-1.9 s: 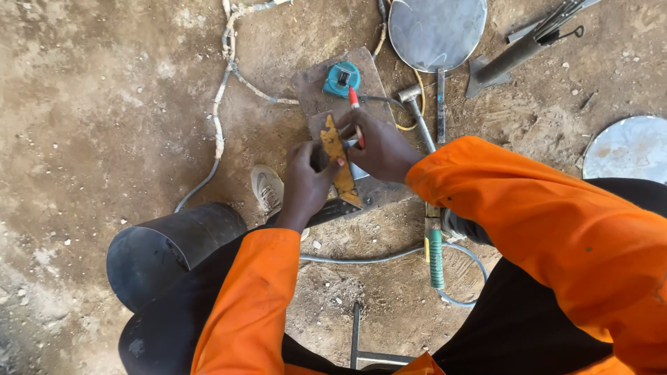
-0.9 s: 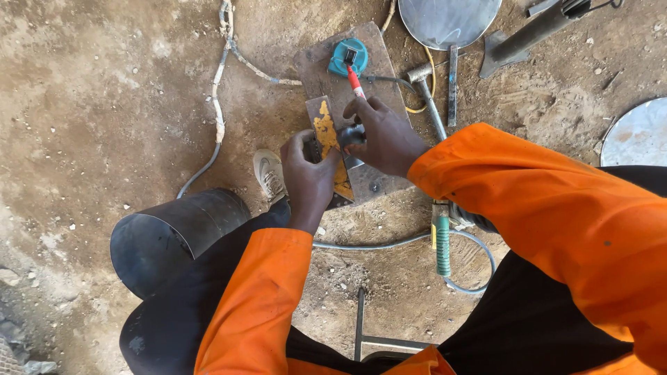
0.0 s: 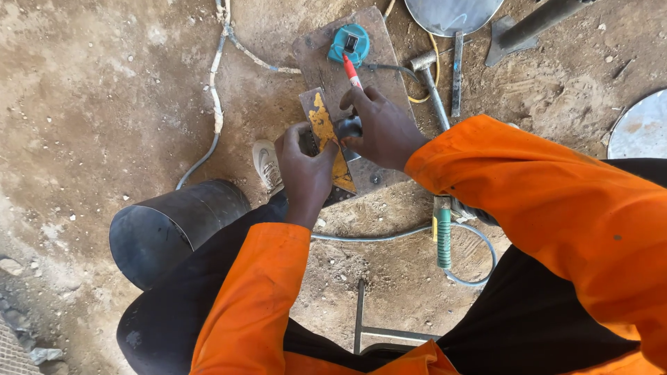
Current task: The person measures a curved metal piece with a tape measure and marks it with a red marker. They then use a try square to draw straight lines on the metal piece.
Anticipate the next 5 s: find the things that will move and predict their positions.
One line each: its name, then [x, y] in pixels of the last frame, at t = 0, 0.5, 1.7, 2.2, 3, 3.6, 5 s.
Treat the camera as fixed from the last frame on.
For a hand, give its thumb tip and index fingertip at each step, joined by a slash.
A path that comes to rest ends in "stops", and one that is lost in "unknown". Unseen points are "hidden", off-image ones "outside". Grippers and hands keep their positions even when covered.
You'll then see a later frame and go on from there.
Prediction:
red marker: [356, 83] [355, 83] [353, 105] [350, 114] [353, 111] [353, 106] [358, 109]
left hand: [332, 139]/[307, 124] [332, 141]/[308, 125] [329, 143]/[311, 126] [328, 143]/[312, 128] [331, 140]/[309, 127] [332, 131]/[311, 118] [335, 124]/[312, 111]
right hand: [346, 144]/[345, 108] [347, 143]/[344, 108] [344, 112]/[344, 112] [341, 120]/[338, 113] [359, 168]/[340, 119] [364, 160]/[342, 119] [351, 153]/[343, 115]

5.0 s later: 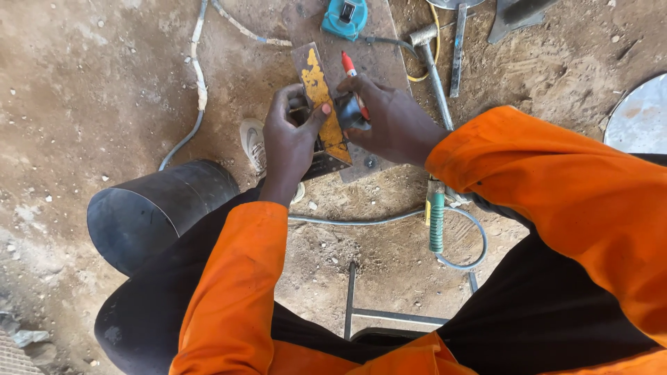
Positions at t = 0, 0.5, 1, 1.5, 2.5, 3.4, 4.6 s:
red marker: [355, 84] [354, 87] [353, 87] [354, 70] [350, 89] [345, 97] [352, 129]
curved metal ring piece: [344, 112] [343, 113] [340, 115] [342, 120] [338, 123] stops
left hand: [330, 100]/[305, 85] [324, 101]/[300, 86] [324, 104]/[303, 88] [321, 106]/[303, 90] [316, 108]/[300, 93] stops
right hand: [347, 133]/[339, 90] [347, 131]/[339, 92] [348, 127]/[338, 91] [345, 68]/[335, 67] [346, 94]/[343, 88] [339, 102]/[337, 98] [351, 137]/[350, 122]

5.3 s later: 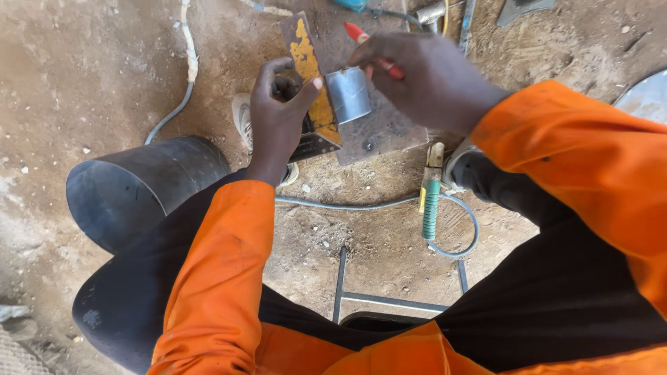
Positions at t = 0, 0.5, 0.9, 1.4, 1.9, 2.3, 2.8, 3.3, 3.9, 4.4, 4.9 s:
yellow try square: [315, 85] [306, 85] [199, 79] [239, 119] [298, 144] [308, 156] [310, 155] [324, 140] [353, 103] [351, 108] [346, 134]
red marker: [373, 51] [361, 50] [392, 25] outside outside outside outside outside outside outside outside
curved metal ring piece: [339, 98] [340, 95] [351, 79] [339, 36] [336, 4] outside outside outside outside outside [353, 24]
left hand: [316, 81]/[296, 64] [287, 64]/[284, 74] [172, 37]/[175, 49] [215, 68]/[209, 82] [290, 118]/[286, 123] [308, 129]/[296, 129] [311, 129]/[300, 132] [319, 117]/[317, 113] [339, 77]/[339, 76] [337, 85]/[324, 76] [338, 109]/outside
right hand: [373, 72]/[355, 61] [367, 120]/[351, 62] [393, 108]/[378, 40] [409, 63]/outside [418, 38]/outside [410, 22]/outside [422, 14]/outside [428, 6]/outside [440, 36]/outside [455, 12]/outside [448, 40]/outside

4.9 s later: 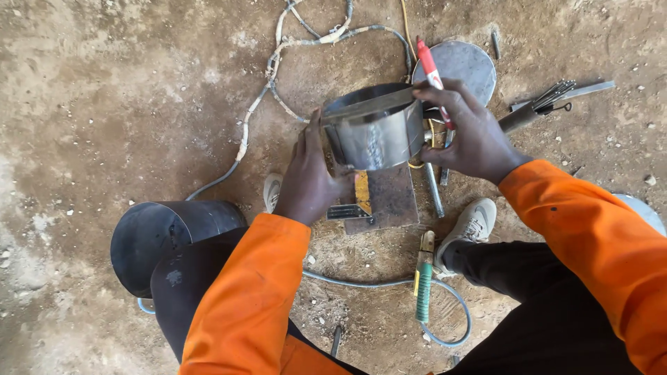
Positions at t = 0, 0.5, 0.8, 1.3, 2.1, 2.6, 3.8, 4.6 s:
yellow try square: [362, 191] [362, 191] [362, 191] [362, 191] [362, 191] [355, 190] [374, 184] [371, 184]
red marker: [435, 81] [446, 80] [448, 92] [433, 100] [428, 132] [432, 132] [417, 157] [405, 157]
curved metal ring piece: [372, 129] [378, 128] [376, 129] [368, 132] [392, 161] [397, 158] [395, 178] [386, 185]
left hand: [358, 174]/[315, 107] [335, 163]/[324, 104] [327, 157]/[322, 98] [325, 160]/[320, 106] [359, 212]/[345, 182] [354, 231]/[353, 210] [384, 223]/[365, 176] [385, 226]/[367, 176]
right hand: [426, 144]/[418, 95] [437, 150]/[432, 84] [437, 155]/[435, 87] [426, 157]/[422, 96] [425, 183]/[418, 137] [432, 180]/[423, 139] [424, 196]/[413, 162] [405, 155]/[395, 155]

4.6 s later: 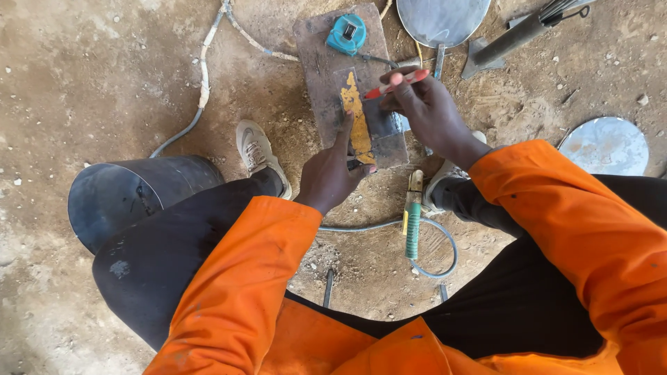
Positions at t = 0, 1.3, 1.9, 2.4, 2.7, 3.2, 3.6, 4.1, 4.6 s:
red marker: [395, 84] [385, 99] [380, 102] [381, 101] [380, 103] [384, 117] [385, 118] [382, 103] [395, 86]
right hand: [395, 81]/[383, 82] [377, 100]/[373, 100] [372, 104]/[368, 100] [373, 103]/[368, 100] [372, 106]/[367, 101] [373, 114]/[372, 119] [374, 116]/[376, 121] [374, 101]/[374, 105] [400, 142]/[384, 90]

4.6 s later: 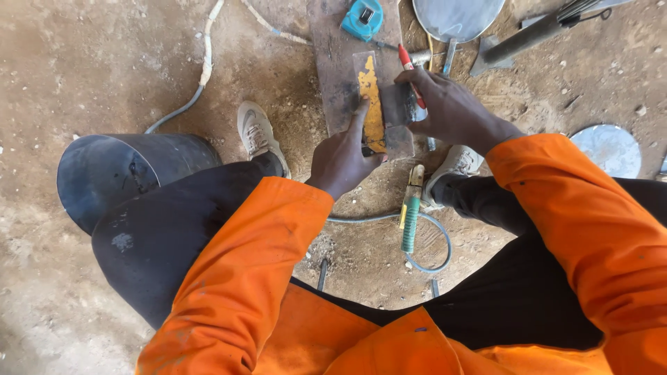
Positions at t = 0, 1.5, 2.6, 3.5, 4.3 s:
yellow try square: [371, 107] [381, 123] stops
red marker: [412, 76] [458, 13] outside outside outside
curved metal ring piece: [394, 104] [421, 55] [376, 45] [375, 46] [365, 78]
left hand: [385, 157]/[364, 99] [391, 114]/[365, 4] [330, 87]/[333, 6] [342, 96]/[333, 12] [351, 113]/[336, 68]
right hand: [412, 134]/[400, 80] [431, 92]/[440, 12] [418, 84]/outside [416, 78]/outside [440, 46]/outside

